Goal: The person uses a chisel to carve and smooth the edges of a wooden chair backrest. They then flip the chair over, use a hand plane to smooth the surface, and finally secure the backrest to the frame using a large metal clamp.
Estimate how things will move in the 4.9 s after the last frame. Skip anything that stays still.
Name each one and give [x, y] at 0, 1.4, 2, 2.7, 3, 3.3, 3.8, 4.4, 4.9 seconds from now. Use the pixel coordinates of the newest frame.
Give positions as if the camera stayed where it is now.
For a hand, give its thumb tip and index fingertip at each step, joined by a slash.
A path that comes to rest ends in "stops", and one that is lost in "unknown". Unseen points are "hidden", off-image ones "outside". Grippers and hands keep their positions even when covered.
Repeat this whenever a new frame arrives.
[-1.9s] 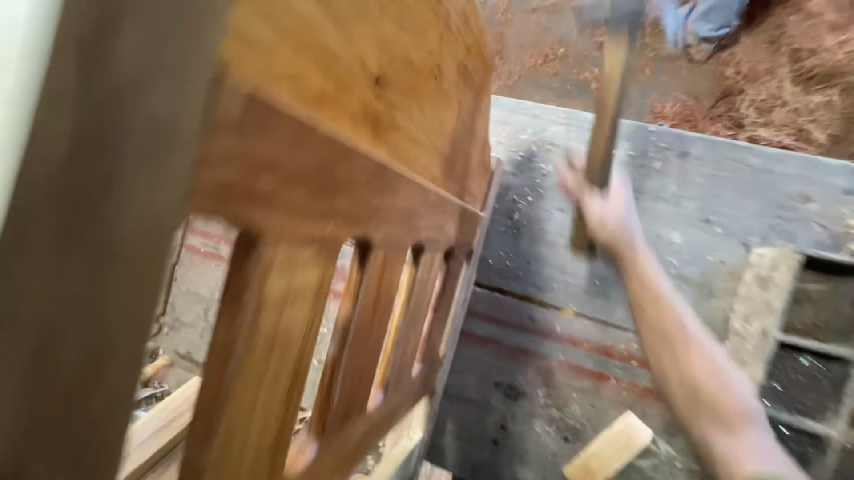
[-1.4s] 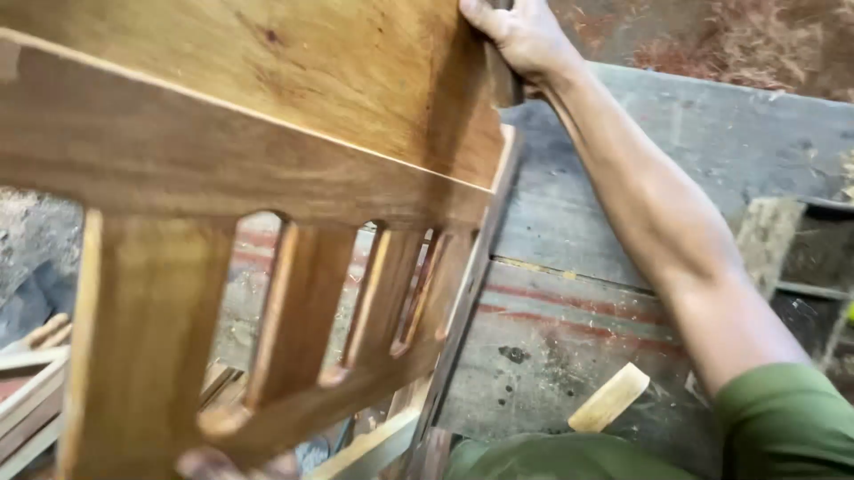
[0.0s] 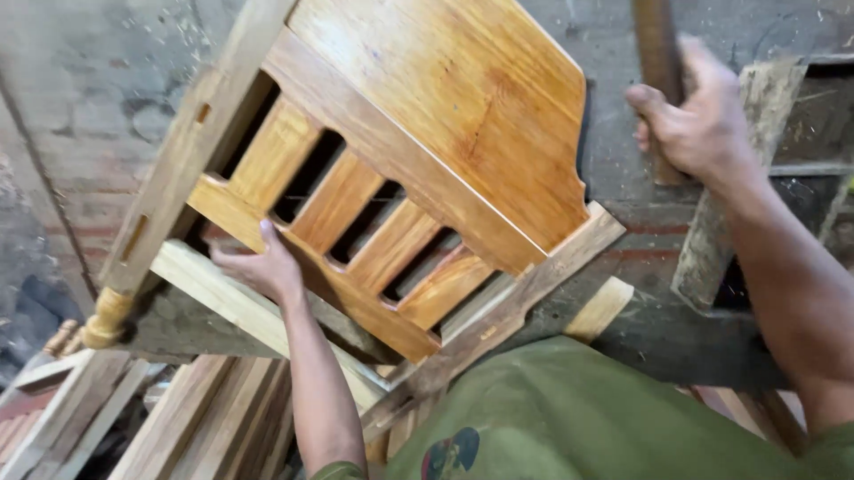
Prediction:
wooden chair backrest frame: [367, 187] [344, 191] [340, 195] [346, 188] [342, 191] [339, 197] [344, 226] [355, 239] [368, 224]
claw hammer with wooden handle: [658, 60] [669, 53] [656, 39] [667, 54] [658, 59] [644, 62] [662, 164] stops
left hand: [265, 222]/[240, 242] [506, 187]/[494, 147] [501, 186]/[483, 130] [454, 201]/[383, 164] [455, 205]/[383, 166] [424, 220]/[364, 196] [294, 271]/[309, 256] [305, 244]/[302, 238] [309, 200]/[304, 196]
right hand: [623, 88]/[645, 80] [669, 65]/[691, 83] [673, 54]/[697, 82] [676, 75]/[690, 83] [661, 83]/[686, 94] [630, 89]/[651, 100] [561, 115]/[557, 133] [572, 241]/[576, 248] [543, 291]/[553, 288]

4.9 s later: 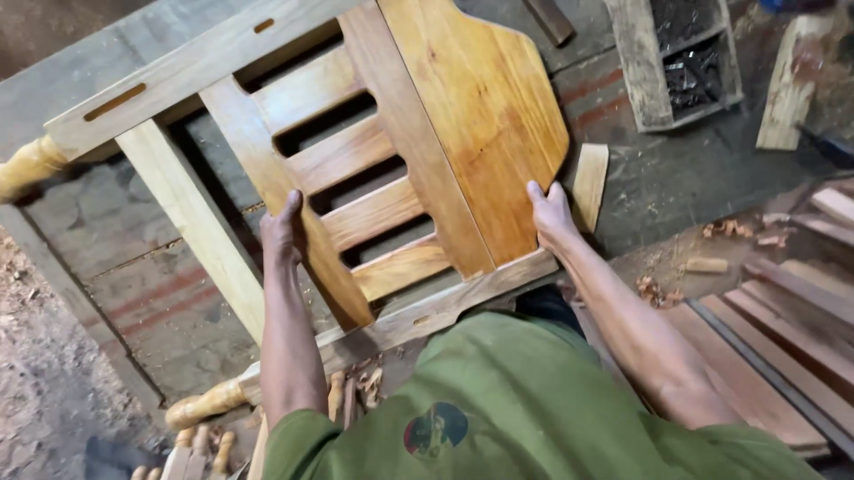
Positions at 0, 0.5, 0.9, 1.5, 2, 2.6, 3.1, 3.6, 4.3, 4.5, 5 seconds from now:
wooden chair backrest frame: [354, 180] [375, 163] [347, 164] [429, 150] hidden hidden hidden [380, 177] stops
left hand: [299, 188]/[295, 191] [313, 191]/[313, 196] [286, 192]/[294, 198] [555, 284]/[532, 283] outside [581, 316]/[575, 302] [501, 397]/[497, 376] [403, 447]/[406, 428] outside outside outside
right hand: [530, 180]/[541, 180] [551, 143]/[556, 147] [623, 216]/[635, 208] [681, 239]/[747, 216] [612, 408]/[581, 410] [526, 471]/[514, 463] outside outside outside outside outside

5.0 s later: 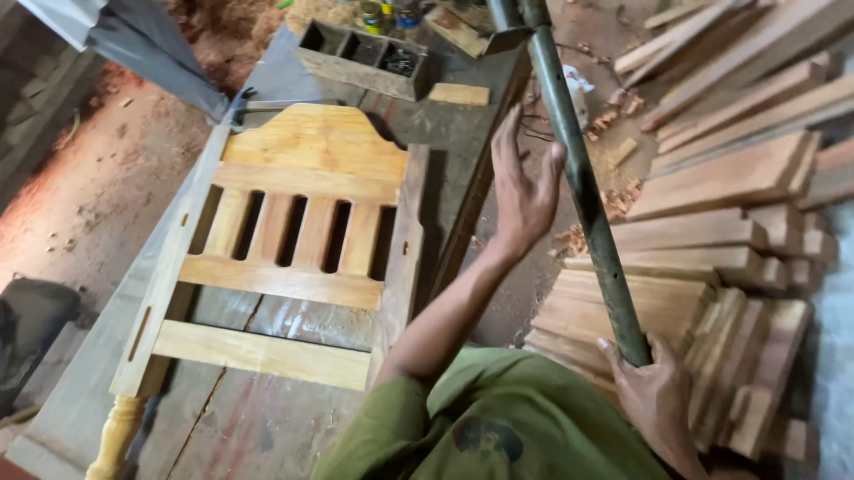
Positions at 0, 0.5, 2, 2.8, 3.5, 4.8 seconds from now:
long metal pipe clamp: [587, 200] [413, 103] [370, 55] [259, 165] [268, 184] [283, 199]
left hand: [558, 156]/[521, 113] [432, 113]/[429, 123] [305, 129]/[313, 142] [270, 171]/[270, 184] [267, 204]/[261, 210] [286, 210]/[291, 225]
right hand: [603, 344]/[628, 360] [508, 219]/[531, 199] [504, 135]/[502, 136] [431, 221]/[430, 206] [385, 217]/[407, 226] [424, 252]/[418, 234]

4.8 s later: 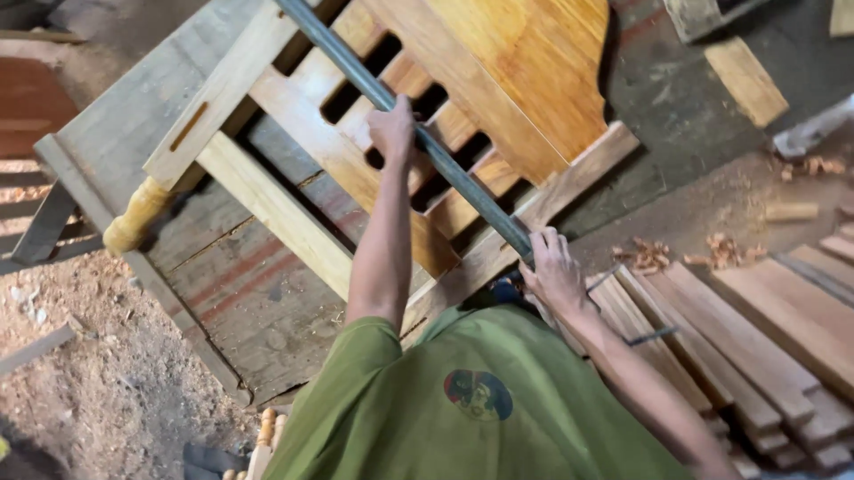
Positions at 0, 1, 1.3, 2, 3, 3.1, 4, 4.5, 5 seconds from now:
left hand: [410, 98]/[404, 110] [390, 100]/[372, 107] [390, 100]/[364, 106] [388, 102]/[372, 112] stops
right hand: [522, 265]/[532, 243] [613, 346]/[611, 347] [605, 360]/[610, 350] [611, 346]/[609, 327] [614, 350]/[613, 329] [614, 350]/[613, 328] [617, 346]/[617, 334] [615, 335]/[621, 326] [598, 346]/[611, 319]

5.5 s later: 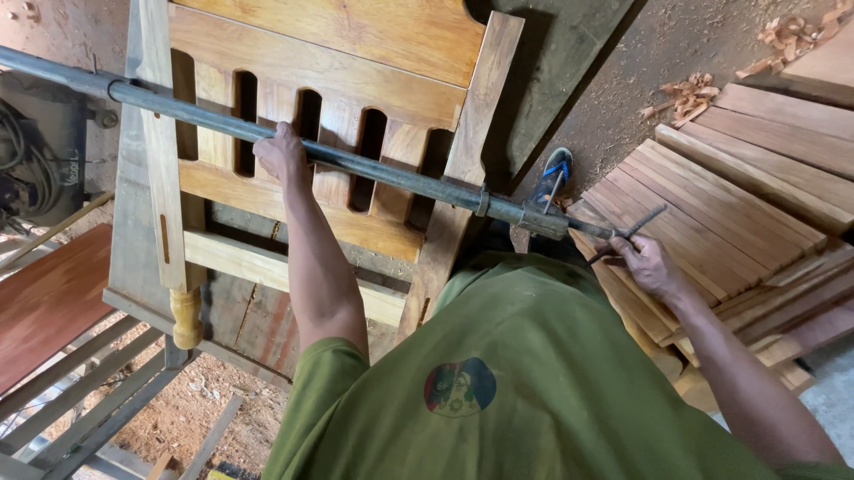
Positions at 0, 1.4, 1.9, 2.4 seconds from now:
right hand: [599, 245]/[591, 243] [616, 224]/[614, 233] [615, 245]/[609, 227] [629, 218]/[614, 246]

